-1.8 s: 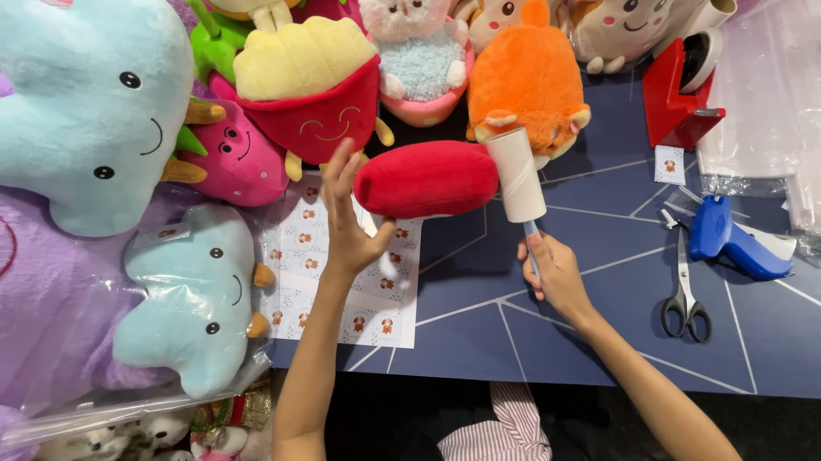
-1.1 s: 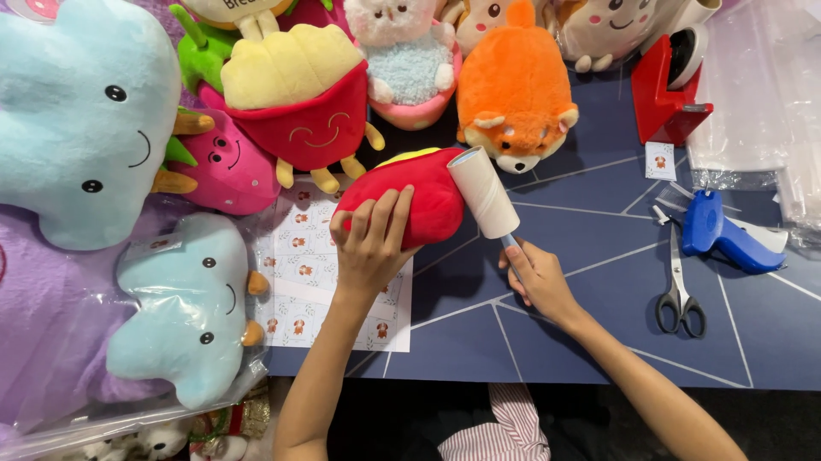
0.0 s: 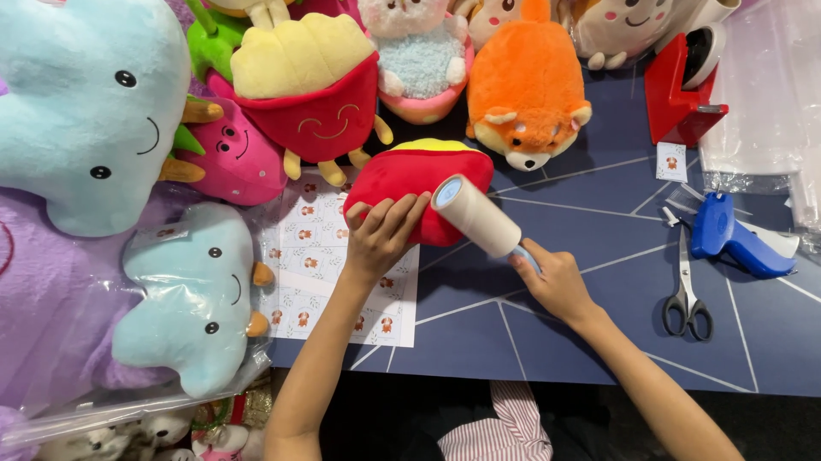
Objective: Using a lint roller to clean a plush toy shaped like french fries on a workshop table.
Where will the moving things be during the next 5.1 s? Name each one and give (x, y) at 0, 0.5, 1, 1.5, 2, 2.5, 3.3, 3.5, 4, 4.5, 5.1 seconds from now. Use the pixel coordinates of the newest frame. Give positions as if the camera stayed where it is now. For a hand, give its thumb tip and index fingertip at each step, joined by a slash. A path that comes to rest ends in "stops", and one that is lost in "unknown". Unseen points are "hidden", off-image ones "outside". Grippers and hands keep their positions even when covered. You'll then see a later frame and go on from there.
red and bright yellow french fries plush with a white stripe: (419, 190) (419, 190) (420, 189) (419, 187) (425, 184) (422, 183) (423, 183) (421, 183) (430, 191) (432, 190) (437, 189)
lint roller with a light blue handle: (481, 220) (487, 215) (486, 214) (473, 230) (468, 240) (467, 243) (493, 209) (488, 217) (526, 192) (532, 186) (538, 181)
left hand: (426, 217)/(426, 198) (426, 218)/(429, 198) (424, 216)/(428, 196) (425, 214)/(425, 196) (432, 212)/(423, 189) (434, 208)/(422, 186) (432, 209)/(418, 184) (431, 212)/(413, 186) (430, 216)/(412, 195) (431, 218)/(407, 186) (432, 222)/(406, 186)
right hand: (513, 255)/(518, 261) (519, 254)/(519, 248) (516, 255)/(516, 258) (506, 263)/(507, 267) (500, 277)/(503, 267) (497, 280)/(503, 269) (513, 259)/(516, 250) (509, 264)/(514, 257) (536, 245)/(522, 264) (539, 240)/(526, 256) (544, 234)/(531, 259)

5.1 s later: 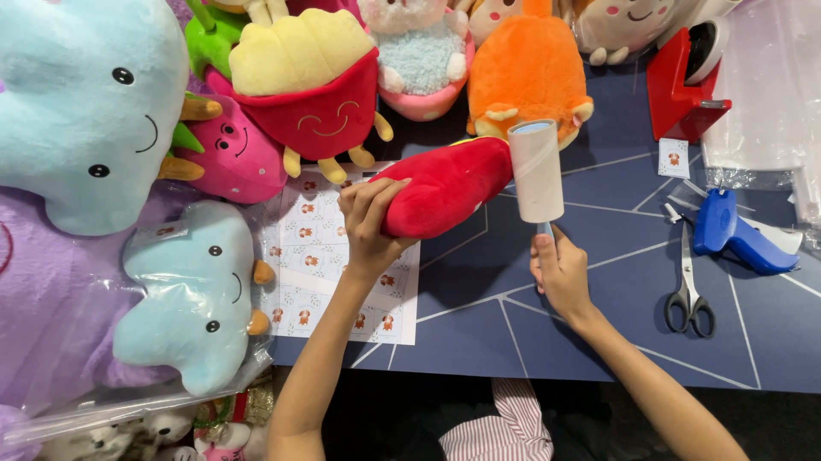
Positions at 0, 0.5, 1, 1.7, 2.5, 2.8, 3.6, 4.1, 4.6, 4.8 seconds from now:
red and bright yellow french fries plush with a white stripe: (436, 187) (438, 191) (421, 186) (422, 189) (430, 192) (448, 195) (429, 216) (416, 216) (415, 207) (430, 193)
lint roller with a light blue handle: (538, 178) (541, 176) (521, 184) (519, 186) (529, 187) (552, 177) (519, 180) (500, 204) (504, 191) (526, 176)
left hand: (432, 220)/(405, 184) (434, 222)/(413, 188) (431, 227)/(415, 197) (432, 228)/(419, 195) (431, 219)/(415, 194) (426, 217)/(403, 190) (497, 253)/(452, 154) (483, 234)/(465, 194) (450, 219)/(448, 198) (452, 217)/(444, 200)
right hand: (544, 232)/(531, 257) (548, 229)/(534, 256) (536, 235)/(530, 258) (537, 234)/(533, 257) (542, 235)/(526, 256) (555, 230)/(535, 253) (533, 233)/(523, 257) (520, 255)/(514, 254) (523, 243)/(513, 259) (539, 229)/(522, 251)

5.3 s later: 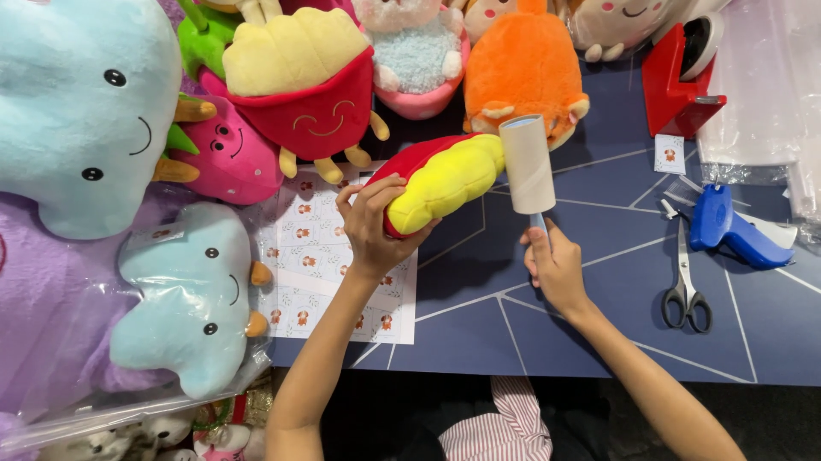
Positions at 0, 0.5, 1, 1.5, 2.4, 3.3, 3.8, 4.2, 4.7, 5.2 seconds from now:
red and bright yellow french fries plush with a white stripe: (430, 183) (432, 184) (438, 179) (437, 176) (434, 181) (433, 177) (430, 170) (414, 175) (425, 185) (429, 182)
lint roller with a light blue handle: (529, 172) (529, 171) (528, 177) (532, 171) (517, 181) (527, 173) (524, 177) (513, 182) (519, 184) (514, 196)
left hand: (440, 214)/(404, 190) (433, 215)/(416, 189) (424, 204)/(390, 174) (472, 192)/(448, 132) (424, 214)/(390, 191) (415, 210)/(382, 186) (403, 202)/(370, 175) (375, 195)/(341, 176) (404, 211)/(366, 184) (416, 206)/(378, 182)
right hand: (537, 225)/(522, 245) (537, 226)/(521, 247) (533, 232)/(521, 249) (541, 226)/(524, 249) (531, 238)/(521, 253) (542, 225)/(528, 251) (539, 232)/(521, 255) (532, 230)/(514, 256) (532, 238)/(518, 258) (529, 247)/(516, 264)

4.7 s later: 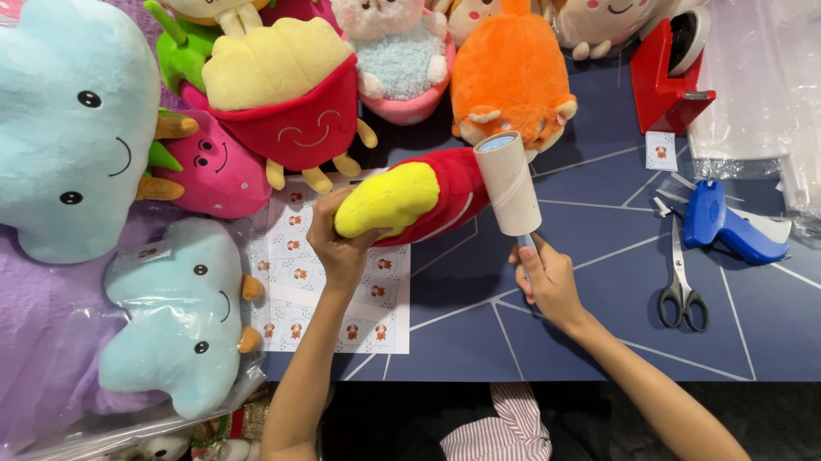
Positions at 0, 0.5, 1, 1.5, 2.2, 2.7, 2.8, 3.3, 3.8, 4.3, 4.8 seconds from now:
red and bright yellow french fries plush with a white stripe: (413, 196) (417, 193) (427, 195) (429, 199) (431, 208) (430, 207) (430, 207) (427, 207) (428, 207) (429, 204) (433, 200)
lint roller with a light blue handle: (509, 190) (505, 202) (521, 183) (495, 191) (505, 191) (476, 233) (483, 225) (504, 191) (513, 186) (489, 221) (477, 237)
left hand: (393, 222)/(353, 196) (404, 218)/(364, 194) (416, 151)/(393, 133) (422, 155)/(401, 143) (421, 168)/(397, 150) (415, 172)/(388, 154) (415, 173)/(390, 155) (413, 171)/(388, 153) (404, 166)/(385, 152) stops
right hand: (524, 244)/(511, 264) (521, 254)/(509, 270) (531, 241)/(522, 258) (515, 246)/(524, 253) (531, 243)/(536, 242) (519, 272)/(535, 269) (527, 262)/(541, 262) (532, 241)/(543, 241) (535, 234)/(540, 242) (521, 257)/(533, 255) (513, 263)/(528, 262)

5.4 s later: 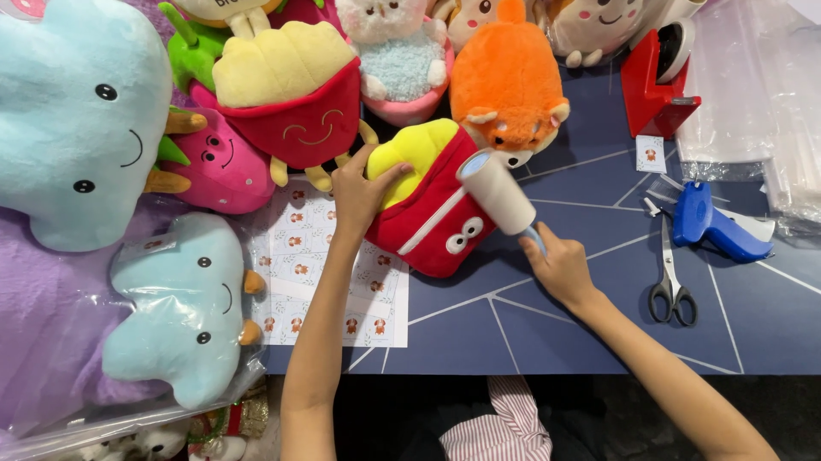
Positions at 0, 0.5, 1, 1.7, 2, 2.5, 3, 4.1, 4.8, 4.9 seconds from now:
red and bright yellow french fries plush with a white stripe: (430, 197) (438, 197) (440, 196) (434, 195) (431, 190) (427, 189) (424, 188) (436, 177) (430, 167) (426, 170)
lint roller with a light blue handle: (499, 197) (478, 228) (486, 217) (496, 198) (489, 203) (497, 196) (497, 199) (484, 217) (462, 242) (483, 207)
left hand: (411, 164)/(390, 151) (416, 165)/(391, 136) (420, 167)/(398, 137) (419, 169)/(404, 128) (438, 267)/(413, 167) (422, 253)/(398, 172) (398, 244)/(381, 169) (388, 219)/(388, 192) (383, 217)/(388, 195) (379, 215)/(385, 193)
right hand: (524, 241)/(533, 238) (510, 256)/(526, 258) (517, 251)/(530, 251) (521, 241)/(535, 248) (517, 245)/(531, 248) (522, 240)/(539, 250) (523, 242)/(539, 250) (516, 252)/(532, 255) (501, 265)/(514, 266) (514, 249)/(526, 253)

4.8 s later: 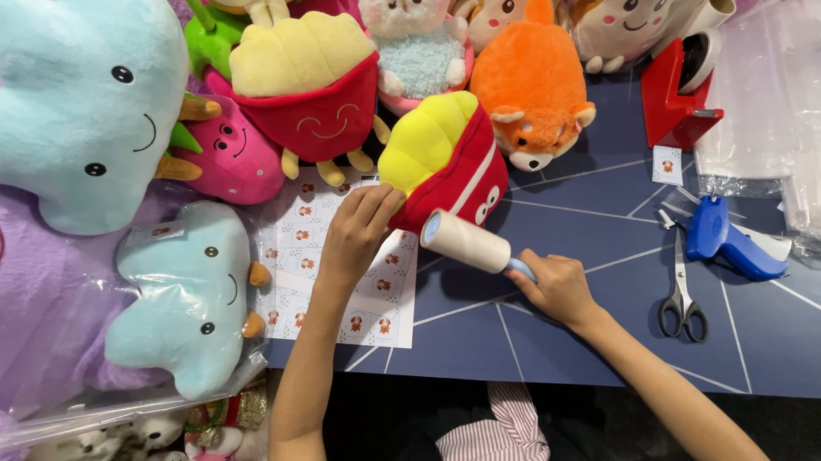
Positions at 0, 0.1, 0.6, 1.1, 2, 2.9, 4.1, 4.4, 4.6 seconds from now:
lint roller with a light blue handle: (472, 245) (496, 211) (484, 217) (492, 194) (509, 178) (491, 198) (462, 234) (481, 213) (463, 232)
right hand: (511, 270)/(524, 271) (525, 254)/(537, 259) (514, 255)/(527, 254) (516, 238)/(527, 243) (533, 225)/(552, 231) (524, 242)/(533, 246) (499, 268)/(507, 266) (513, 259)/(521, 258) (504, 266)/(511, 266)

